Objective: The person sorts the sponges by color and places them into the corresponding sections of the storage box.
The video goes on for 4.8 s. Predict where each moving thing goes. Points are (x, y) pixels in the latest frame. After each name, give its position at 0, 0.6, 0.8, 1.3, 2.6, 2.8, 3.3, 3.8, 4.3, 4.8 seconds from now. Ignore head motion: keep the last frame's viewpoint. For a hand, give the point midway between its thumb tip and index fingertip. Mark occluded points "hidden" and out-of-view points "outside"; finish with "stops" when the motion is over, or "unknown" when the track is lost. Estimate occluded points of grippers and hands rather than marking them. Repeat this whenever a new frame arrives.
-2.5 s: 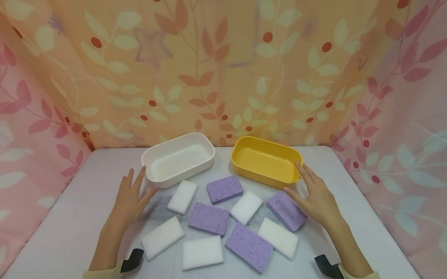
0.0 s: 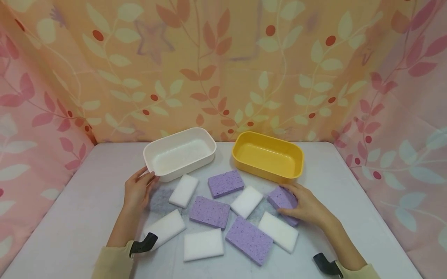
purple sponge: (285, 205) (284, 201) (282, 197) (277, 188) (245, 167) (240, 165) (230, 162) (221, 159) (213, 154) (207, 150)
right hand: (279, 199) (279, 194) (277, 191) (271, 182) (239, 162) (235, 161) (225, 157) (214, 154) (206, 148) (201, 143)

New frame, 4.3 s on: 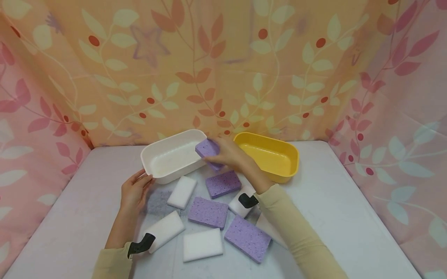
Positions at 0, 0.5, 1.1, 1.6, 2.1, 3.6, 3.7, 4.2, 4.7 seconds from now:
purple sponge: (210, 154) (204, 151) (198, 149) (196, 147) (193, 144) (191, 153) stops
right hand: (203, 148) (198, 144) (193, 143) (190, 139) (188, 136) (188, 138) (189, 138) (191, 141) (190, 144)

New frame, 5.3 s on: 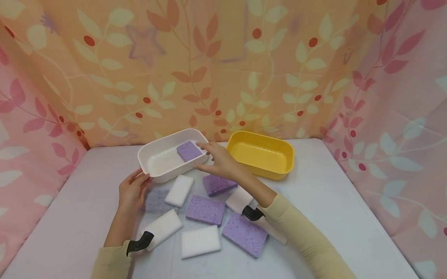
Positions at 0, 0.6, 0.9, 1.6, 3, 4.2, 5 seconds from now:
purple sponge: (244, 236) (244, 236) (244, 236) (244, 236) (243, 236) (237, 227) (230, 208)
right hand: (194, 156) (209, 174) (215, 183) (224, 204) (229, 232) (227, 220) (219, 202)

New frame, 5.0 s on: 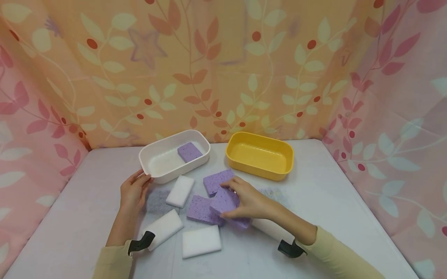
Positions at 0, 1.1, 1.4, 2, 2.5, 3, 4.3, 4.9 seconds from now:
purple sponge: (230, 208) (214, 193) (209, 190) (202, 183) (196, 178) (189, 173) (173, 166) (168, 159)
right hand: (220, 202) (205, 185) (201, 182) (194, 175) (190, 170) (183, 165) (166, 158) (161, 153)

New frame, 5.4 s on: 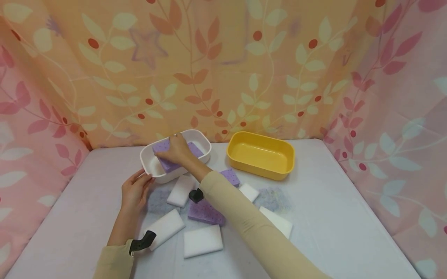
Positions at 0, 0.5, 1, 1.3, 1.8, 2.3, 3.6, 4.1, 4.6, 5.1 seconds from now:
right hand: (161, 148) (159, 146) (160, 150) (160, 151) (160, 151) (160, 153) (174, 165) (186, 169) (196, 171) (207, 172)

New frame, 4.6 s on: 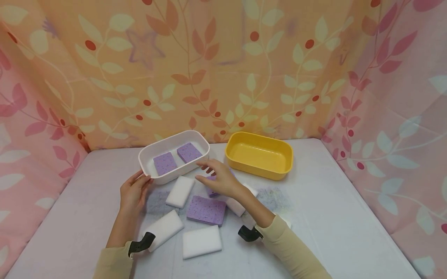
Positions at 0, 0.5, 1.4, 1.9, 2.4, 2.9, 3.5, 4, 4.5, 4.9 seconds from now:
purple sponge: (215, 185) (215, 185) (215, 185) (215, 185) (218, 183) (218, 184) (219, 181) (219, 177) stops
right hand: (195, 172) (206, 172) (213, 178) (216, 180) (220, 183) (222, 182) (223, 179) (223, 177) stops

